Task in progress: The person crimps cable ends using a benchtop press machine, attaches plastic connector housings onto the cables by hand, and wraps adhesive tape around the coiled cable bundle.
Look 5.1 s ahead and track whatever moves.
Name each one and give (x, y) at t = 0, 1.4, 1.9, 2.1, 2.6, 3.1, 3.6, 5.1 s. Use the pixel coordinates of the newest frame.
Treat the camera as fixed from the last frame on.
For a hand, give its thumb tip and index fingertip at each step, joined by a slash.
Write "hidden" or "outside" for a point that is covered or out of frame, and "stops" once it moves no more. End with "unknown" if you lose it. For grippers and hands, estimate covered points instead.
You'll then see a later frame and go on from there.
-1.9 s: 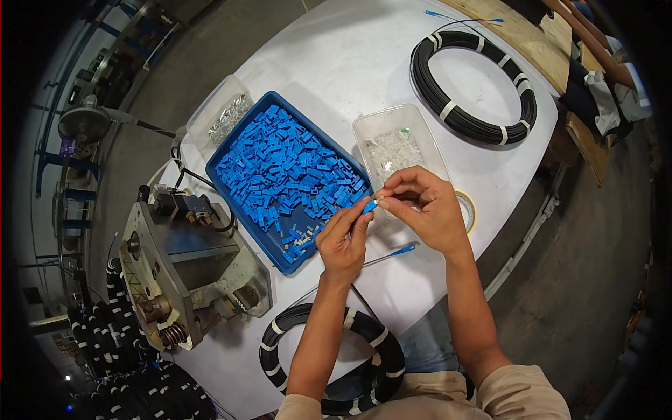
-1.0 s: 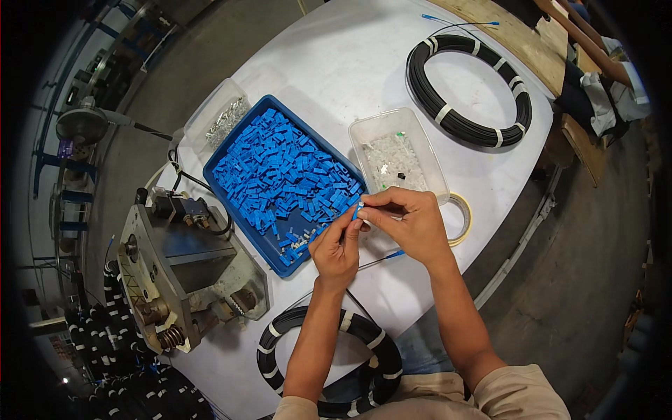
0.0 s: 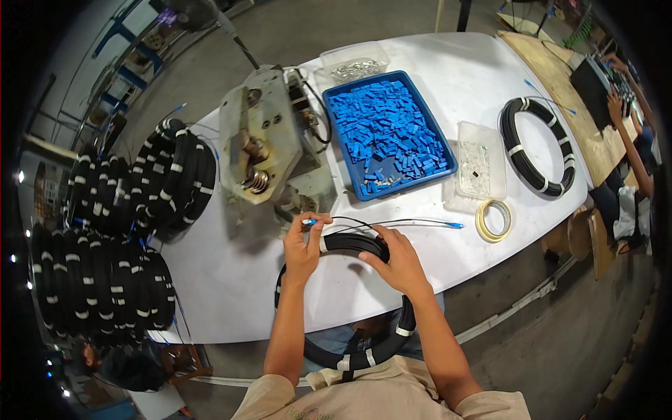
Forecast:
left hand: (319, 222)/(319, 219) (307, 255)/(255, 232) (325, 255)/(309, 229) (328, 256)/(310, 237) (330, 259)/(309, 235) (324, 260)/(307, 225) (317, 261)/(304, 242) (310, 253)/(300, 233)
right hand: (362, 256)/(378, 225) (336, 253)/(329, 223) (337, 251)/(322, 233) (338, 250)/(327, 226) (352, 254)/(346, 228) (344, 250)/(334, 226) (337, 254)/(334, 235) (334, 244)/(340, 224)

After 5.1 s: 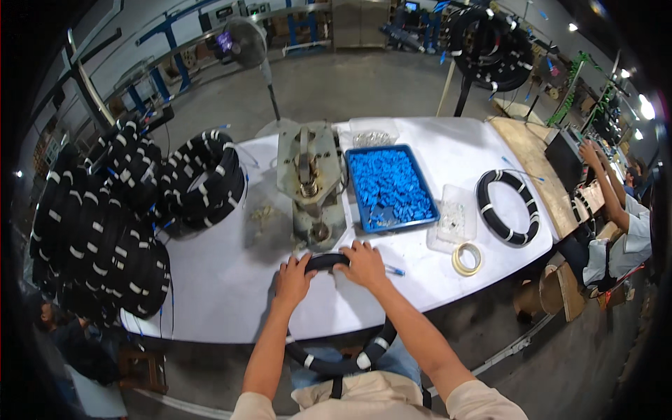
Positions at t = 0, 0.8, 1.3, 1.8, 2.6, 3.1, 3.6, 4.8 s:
left hand: (314, 274)/(308, 256) (313, 272)/(307, 255) (313, 267)/(309, 251) (312, 266)/(305, 250) (313, 272)/(307, 257) (313, 267)/(305, 250) (328, 264)/(325, 251) (439, 258)/(440, 252)
right hand: (336, 269)/(343, 253) (334, 266)/(344, 254) (333, 263)/(340, 249) (334, 262)/(338, 245) (334, 270)/(338, 256) (332, 265)/(337, 248) (350, 263)/(355, 249) (455, 278)/(458, 272)

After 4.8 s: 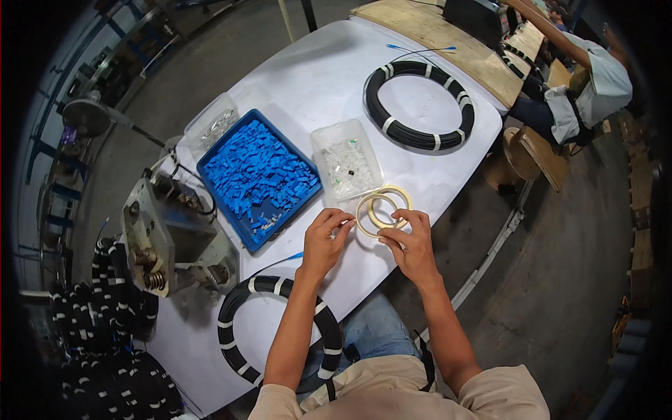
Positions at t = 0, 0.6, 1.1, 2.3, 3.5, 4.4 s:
black cable coil with blue connectors: (279, 334) (279, 334) (279, 334) (272, 324) (206, 340) (209, 327)
roll of masking tape: (378, 215) (255, 311) (266, 324) (240, 330) (217, 354) (219, 348)
left hand: (351, 225)/(350, 217) (252, 333)/(246, 335) (244, 324)/(235, 319) (224, 317)/(204, 305) (182, 349)/(160, 333) (185, 330)/(166, 308)
right hand: (383, 240)/(383, 232) (273, 325)/(270, 321) (275, 323)/(264, 316) (250, 321)/(240, 320) (210, 332)/(201, 326) (196, 315)/(197, 316)

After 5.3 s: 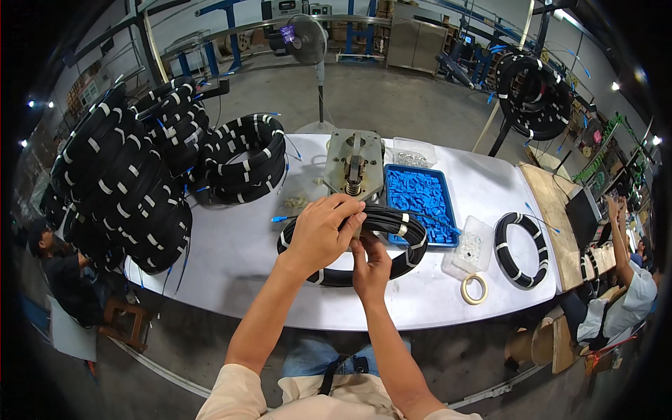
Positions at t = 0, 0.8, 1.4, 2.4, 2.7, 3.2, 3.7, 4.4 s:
roll of masking tape: (359, 241) (355, 207) (356, 209) (357, 207) (357, 206) (356, 206) (361, 205) (369, 173)
left hand: (360, 216)/(357, 208) (361, 225)/(356, 214) (362, 233)/(356, 219) (365, 247)/(359, 220) (368, 248)/(370, 209) (365, 246)/(372, 214) (373, 247)/(376, 217) (373, 236)/(355, 204)
right hand: (354, 241)/(360, 230) (355, 235)/(355, 222) (355, 239)/(356, 227) (357, 245)/(362, 226) (357, 244)/(364, 224) (361, 262)/(368, 243) (359, 201)/(360, 211) (369, 176)/(356, 156)

